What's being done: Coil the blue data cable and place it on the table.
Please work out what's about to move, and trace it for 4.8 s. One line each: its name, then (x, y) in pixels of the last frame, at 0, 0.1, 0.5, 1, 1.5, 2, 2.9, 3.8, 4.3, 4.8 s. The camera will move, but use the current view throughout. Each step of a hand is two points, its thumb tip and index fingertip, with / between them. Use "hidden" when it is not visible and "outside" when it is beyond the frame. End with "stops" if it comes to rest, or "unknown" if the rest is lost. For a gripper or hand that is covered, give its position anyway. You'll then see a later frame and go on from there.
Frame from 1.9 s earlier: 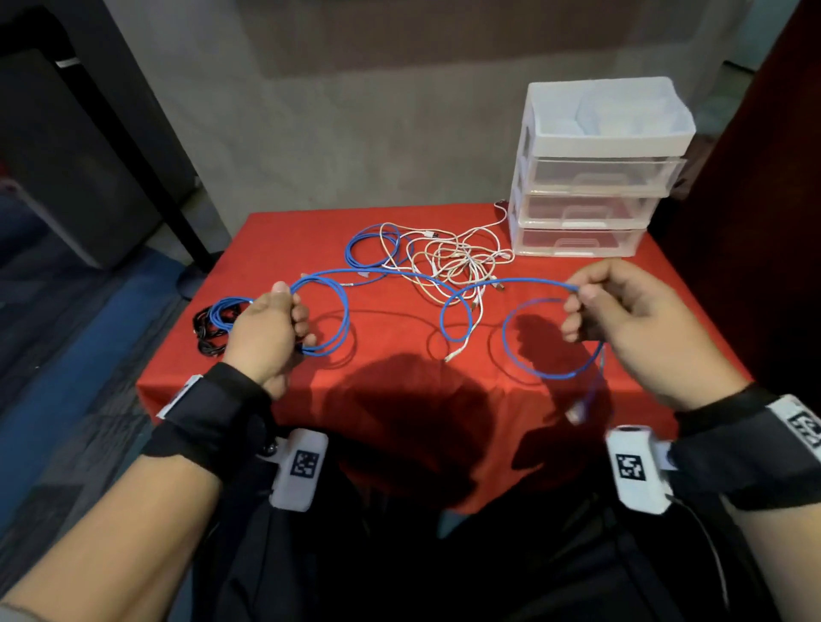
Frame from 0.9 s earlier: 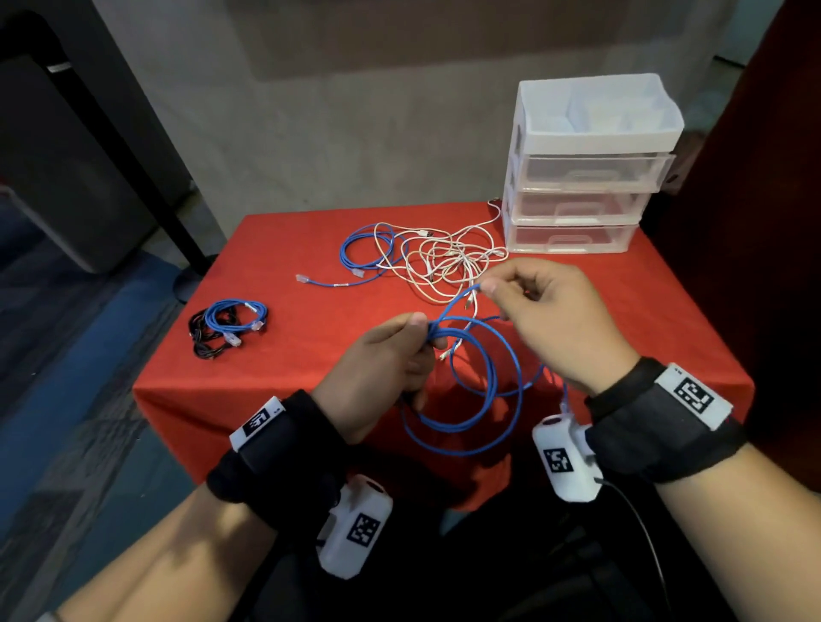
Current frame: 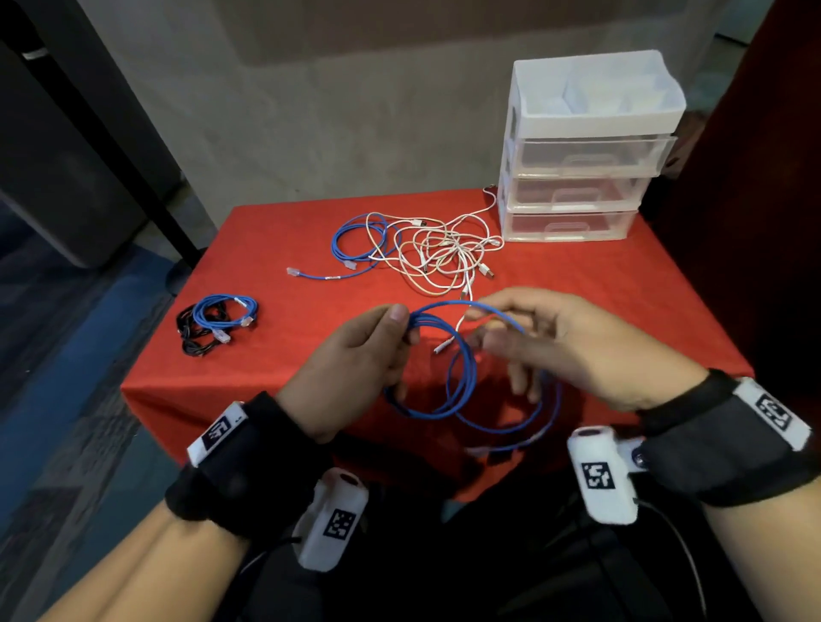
blue data cable: (449, 365) (453, 363) (432, 337) (407, 313) (415, 325) (431, 380) (340, 295) (386, 288) (413, 331) (423, 379)
left hand: (403, 305)/(419, 340) (410, 297)/(428, 333) (375, 280)/(385, 318) (357, 299)/(372, 320) (357, 279)/(375, 288) (402, 315)/(417, 356) (281, 255)/(307, 281) (332, 281)/(345, 295) (368, 278)/(388, 287) (407, 322)/(414, 334)
right hand: (484, 343)/(468, 329) (464, 352)/(455, 348) (468, 325)/(463, 340) (454, 313)/(441, 315) (476, 295)/(474, 276) (490, 247)/(483, 284) (498, 344)/(508, 361) (475, 317)/(466, 325) (487, 269)/(485, 240) (463, 225)/(454, 232)

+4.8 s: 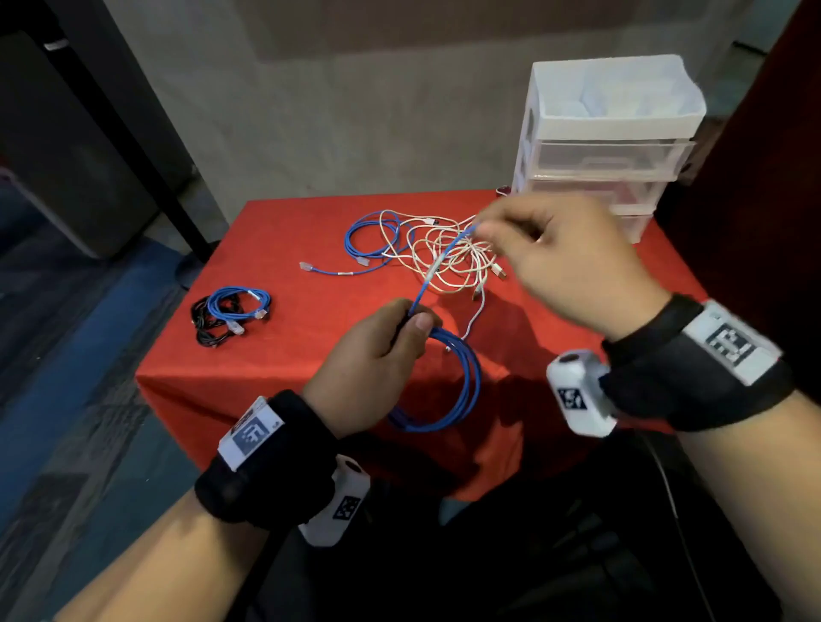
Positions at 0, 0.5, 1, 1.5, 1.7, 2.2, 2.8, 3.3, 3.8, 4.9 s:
blue data cable: (440, 375) (417, 338) (435, 336) (395, 332) (415, 331) (425, 339) (403, 326) (406, 308) (359, 315) (230, 295)
left hand: (425, 318)/(431, 330) (379, 288)/(394, 319) (392, 286)/(402, 311) (355, 270)/(380, 308) (370, 278)/(386, 315) (368, 291)/(401, 314) (345, 281)/(380, 304) (357, 286)/(395, 287) (321, 319)/(333, 324) (386, 264)/(383, 257)
right hand: (485, 222)/(475, 229) (462, 338)/(456, 347) (450, 323)/(448, 299) (494, 345)/(479, 344) (458, 352)/(459, 342) (436, 349)/(451, 316) (407, 370)/(405, 359) (412, 355)/(407, 338) (435, 358)/(437, 362) (473, 329)/(477, 344)

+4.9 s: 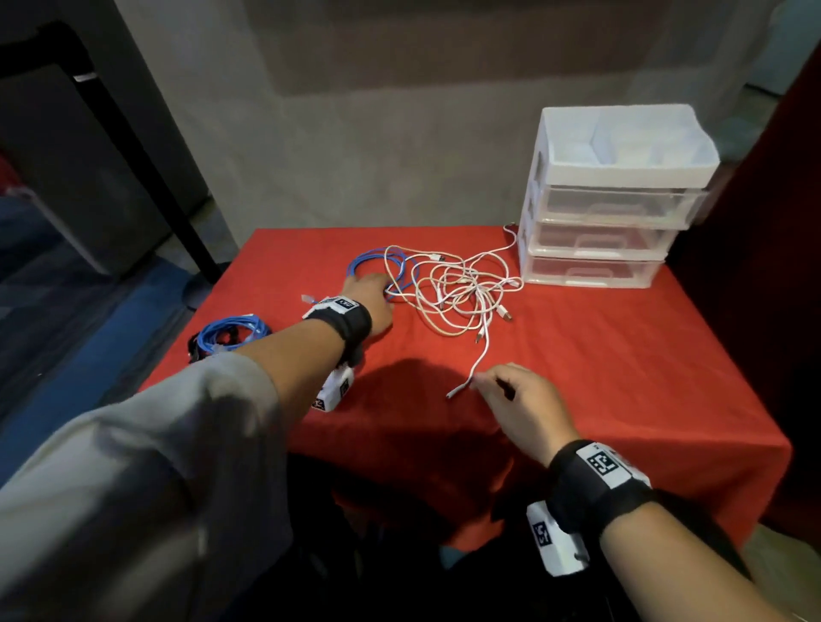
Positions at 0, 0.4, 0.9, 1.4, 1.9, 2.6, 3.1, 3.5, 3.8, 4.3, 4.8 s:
blue data cable: (378, 267) (336, 256) (323, 264) (408, 310) (482, 270) (455, 360) (448, 293) (464, 299) (458, 320) (471, 330) (477, 336)
left hand: (389, 300)/(388, 293) (371, 269)/(357, 276) (317, 205)/(319, 228) (367, 264)/(389, 274) (284, 311)/(291, 301) (356, 267)/(387, 274) (400, 237)/(421, 248) (409, 245)/(425, 247) (423, 268)/(429, 246) (451, 269)/(464, 236) (455, 286)/(460, 292)
right hand: (477, 376)/(480, 391) (482, 373)/(480, 384) (483, 377)/(484, 393) (382, 385)/(387, 382) (688, 286)/(676, 283) (519, 347)/(519, 336) (520, 257)/(499, 268) (484, 298)/(464, 304) (511, 283)/(494, 297) (519, 279)/(504, 289) (521, 283)/(512, 284)

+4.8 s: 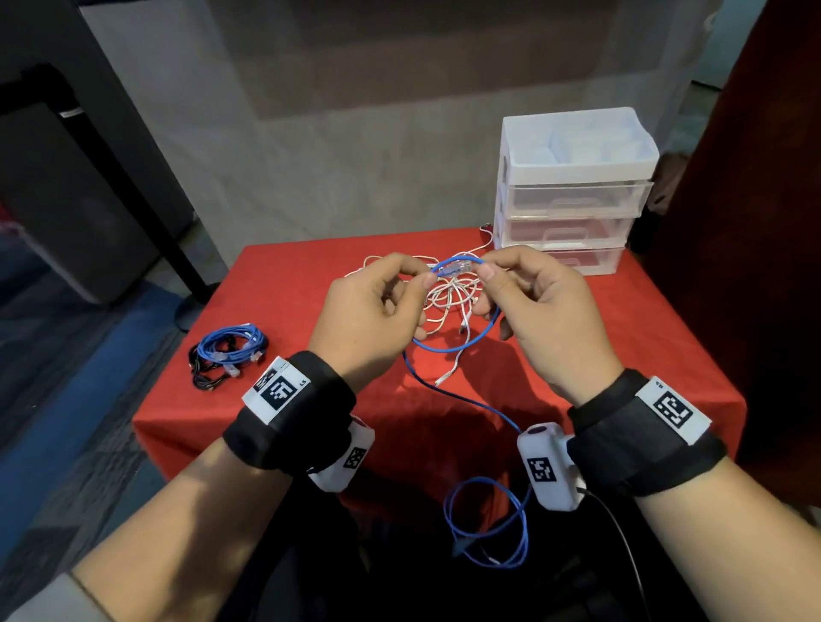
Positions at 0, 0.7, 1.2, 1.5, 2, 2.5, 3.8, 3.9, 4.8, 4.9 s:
blue data cable: (452, 318) (439, 300) (451, 331) (442, 326) (428, 304) (428, 336) (429, 358) (433, 352) (419, 324) (414, 328)
left hand: (428, 275)/(433, 280) (394, 256)/(412, 253) (413, 270)/(427, 297) (402, 275)/(404, 303) (379, 290)/(385, 302) (386, 284)/(402, 296) (394, 290)/(395, 329) (398, 291)/(397, 330) (379, 303)/(393, 315) (375, 301)/(387, 310)
right hand: (484, 268)/(478, 270) (434, 337)/(435, 329) (474, 303)/(461, 324) (512, 270)/(499, 292) (468, 319)/(466, 322) (474, 308)/(456, 302) (493, 289)/(479, 312) (519, 261)/(503, 282) (454, 325)/(459, 344) (447, 342)/(452, 366)

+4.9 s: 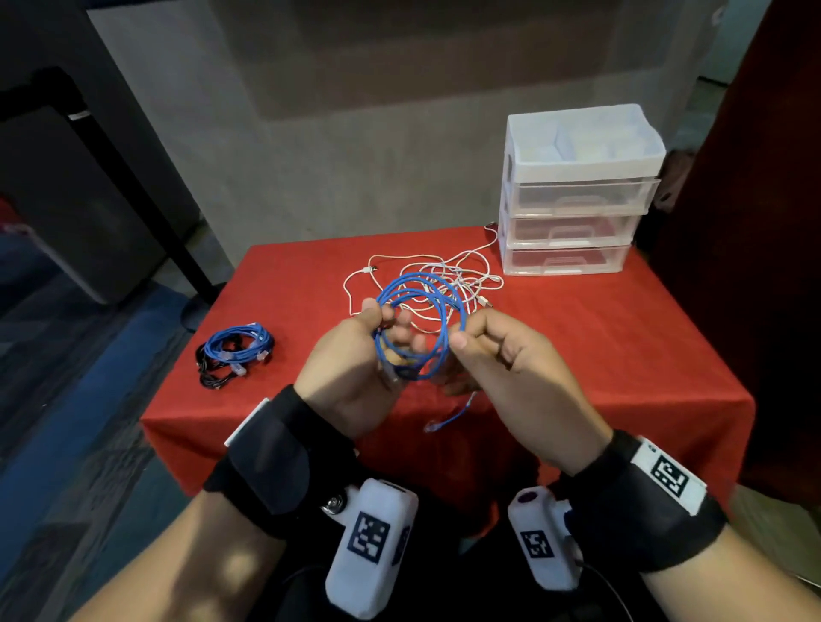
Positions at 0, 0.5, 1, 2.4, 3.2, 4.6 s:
blue data cable: (419, 326) (430, 358) (325, 329) (436, 378) (452, 373) (389, 328)
left hand: (380, 299)/(392, 308) (406, 294)/(416, 306) (280, 289)/(278, 310) (419, 329)/(424, 358) (445, 325)/(440, 355) (341, 298)/(354, 327)
right hand: (452, 340)/(457, 363) (458, 315)/(440, 326) (627, 242)/(615, 253) (518, 264)/(501, 278) (452, 351)/(470, 371) (507, 300)/(492, 306)

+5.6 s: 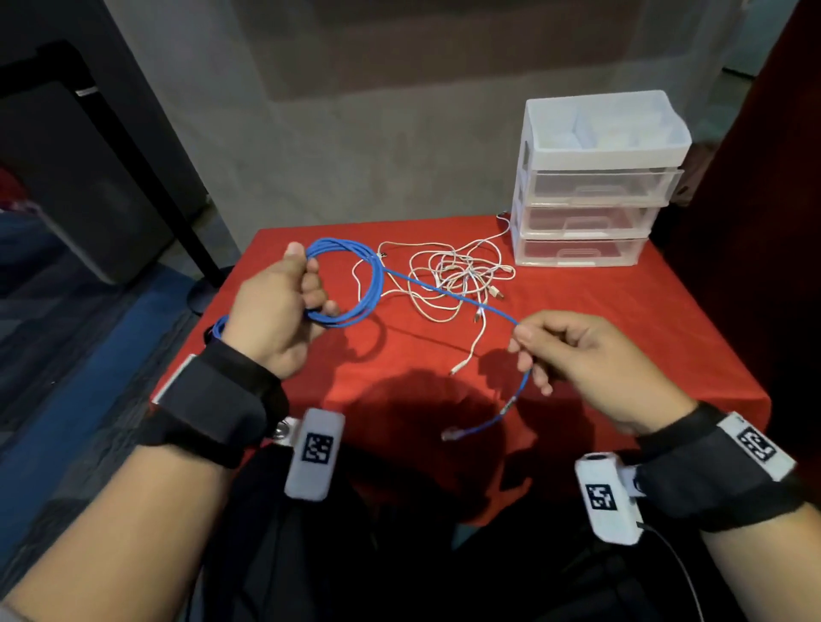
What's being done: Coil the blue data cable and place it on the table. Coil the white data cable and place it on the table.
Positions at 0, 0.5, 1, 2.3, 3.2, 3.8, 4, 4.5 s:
blue data cable: (349, 282) (394, 288) (440, 292) (435, 373) (423, 330) (398, 326) (320, 325) (263, 316)
left hand: (296, 244)/(312, 263) (338, 272)/(363, 291) (387, 280)/(405, 298) (416, 324)/(423, 355) (380, 281)/(403, 307) (353, 297)/(369, 314) (283, 299)/(295, 311) (242, 276)/(237, 292)
right hand: (518, 326)/(512, 348) (523, 283)/(513, 284) (441, 337)/(433, 334) (465, 353)/(461, 346) (464, 352)/(457, 361) (478, 339)/(472, 336) (483, 363)/(480, 365) (452, 375)/(453, 362)

